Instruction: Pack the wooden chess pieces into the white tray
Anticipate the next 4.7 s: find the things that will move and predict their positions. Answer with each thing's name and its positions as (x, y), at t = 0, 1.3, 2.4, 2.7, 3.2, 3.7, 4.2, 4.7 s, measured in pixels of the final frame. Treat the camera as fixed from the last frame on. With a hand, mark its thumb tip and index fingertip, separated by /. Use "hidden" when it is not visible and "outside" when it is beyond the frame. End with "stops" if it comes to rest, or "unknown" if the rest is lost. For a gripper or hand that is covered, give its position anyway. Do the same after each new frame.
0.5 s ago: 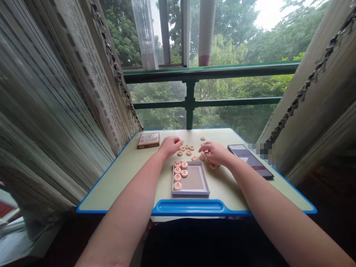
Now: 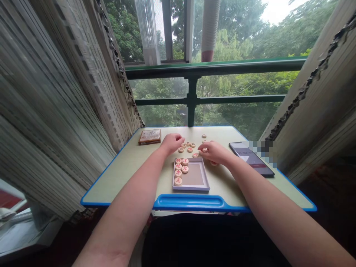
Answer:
round wooden chess piece: hidden (201, 147) (184, 165) stops
round wooden chess piece: hidden hidden hidden hidden hidden hidden (200, 153) (196, 173)
left hand: (184, 139)/(182, 144) (183, 139)/(182, 143) (185, 140)/(183, 145) (185, 141)/(183, 145) (183, 140)/(181, 145) (171, 142)/(172, 145) (178, 151)/(178, 154) (179, 151)/(179, 154)
right hand: (203, 152)/(198, 151) (198, 149)/(197, 148) (185, 170)/(184, 171) (184, 169)/(183, 165) (191, 156)/(189, 155) (199, 153)/(193, 154) (200, 152)/(198, 150) (197, 179)/(198, 173)

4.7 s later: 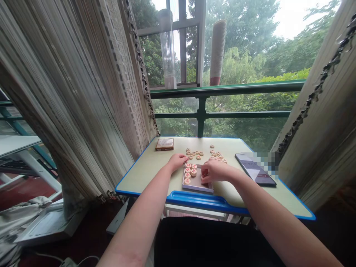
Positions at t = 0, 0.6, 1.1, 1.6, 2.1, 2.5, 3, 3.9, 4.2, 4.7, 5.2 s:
round wooden chess piece: (203, 177) (201, 181) (195, 178) (193, 179) (193, 179) (193, 179) (193, 179) hidden hidden hidden hidden
round wooden chess piece: hidden hidden hidden hidden hidden (218, 159) (217, 160) (194, 176) stops
left hand: (189, 158)/(189, 161) (186, 151)/(188, 162) (186, 150)/(188, 161) (185, 150)/(187, 160) (183, 148)/(185, 160) (189, 153)/(187, 163) (185, 150)/(185, 161) (187, 152)/(185, 162) stops
right hand: (204, 182)/(205, 177) (204, 182)/(202, 180) (197, 181)/(202, 178) (196, 180)/(202, 177) (196, 181)/(204, 176) (216, 158)/(217, 159) (215, 159)/(217, 159) (194, 179)/(193, 177) (194, 180)/(192, 178) (194, 179)/(193, 178) (200, 172)/(199, 171)

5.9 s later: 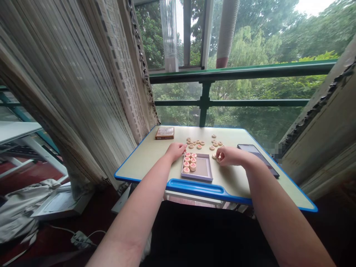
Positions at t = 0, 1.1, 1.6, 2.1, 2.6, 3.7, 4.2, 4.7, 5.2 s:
round wooden chess piece: (219, 157) (203, 173) (201, 173) (196, 172) (194, 172) (192, 173) (191, 168) stops
right hand: (223, 163)/(218, 160) (204, 172)/(205, 168) (205, 173)/(203, 171) (201, 173)/(201, 171) (200, 175)/(195, 173) (197, 174)/(199, 173) (206, 157)/(208, 156) (203, 150)/(202, 150) (202, 147)/(201, 148)

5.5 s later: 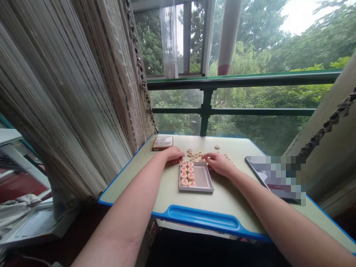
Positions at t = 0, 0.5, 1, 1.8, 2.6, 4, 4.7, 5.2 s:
round wooden chess piece: hidden hidden hidden hidden (209, 162) (197, 174) (191, 182) (191, 183)
left hand: (185, 156)/(181, 160) (184, 156)/(180, 160) (183, 153)/(178, 156) (182, 156)/(178, 156) (182, 156)/(178, 157) (182, 150)/(177, 153) stops
right hand: (207, 159)/(202, 160) (208, 158)/(201, 157) (209, 162)/(204, 161) (210, 159)/(207, 159) (209, 160)/(208, 160) (198, 175)/(198, 173) (193, 184)/(193, 187) (195, 177)/(190, 177)

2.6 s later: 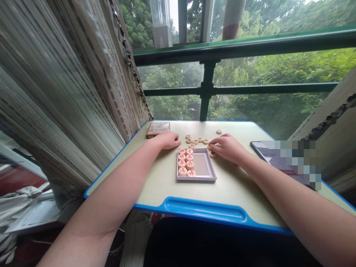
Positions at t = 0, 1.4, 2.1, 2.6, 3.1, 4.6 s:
round wooden chess piece: (210, 148) (198, 161) (190, 170) stops
left hand: (180, 143)/(176, 143) (179, 135)/(175, 140) (178, 135)/(174, 138) (179, 136)/(174, 138) (178, 137)/(175, 138) (182, 135)/(174, 140)
right hand: (211, 145)/(209, 146) (198, 163)/(198, 160) (192, 174)/(192, 176) (195, 165)/(189, 165) (194, 166)/(190, 163) (194, 174)/(193, 172)

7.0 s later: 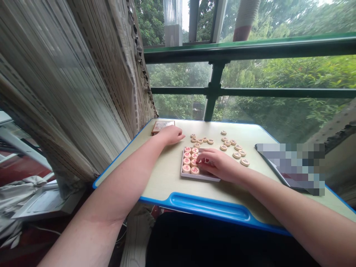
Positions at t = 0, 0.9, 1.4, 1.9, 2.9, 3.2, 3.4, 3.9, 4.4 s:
left hand: (185, 136)/(179, 139) (185, 137)/(179, 139) (191, 141)/(187, 142) (188, 149)/(188, 147) (188, 145)/(189, 146) (188, 143)/(191, 144) (189, 143)/(192, 145) (190, 144)/(192, 146) (192, 136)/(193, 139)
right hand: (199, 164)/(198, 165) (202, 161)/(199, 161) (204, 161)/(201, 161) (203, 162)/(200, 162) (203, 162)/(200, 163) (203, 161)/(200, 160) (205, 156)/(202, 155) (219, 140)/(216, 136) (235, 132)/(239, 131)

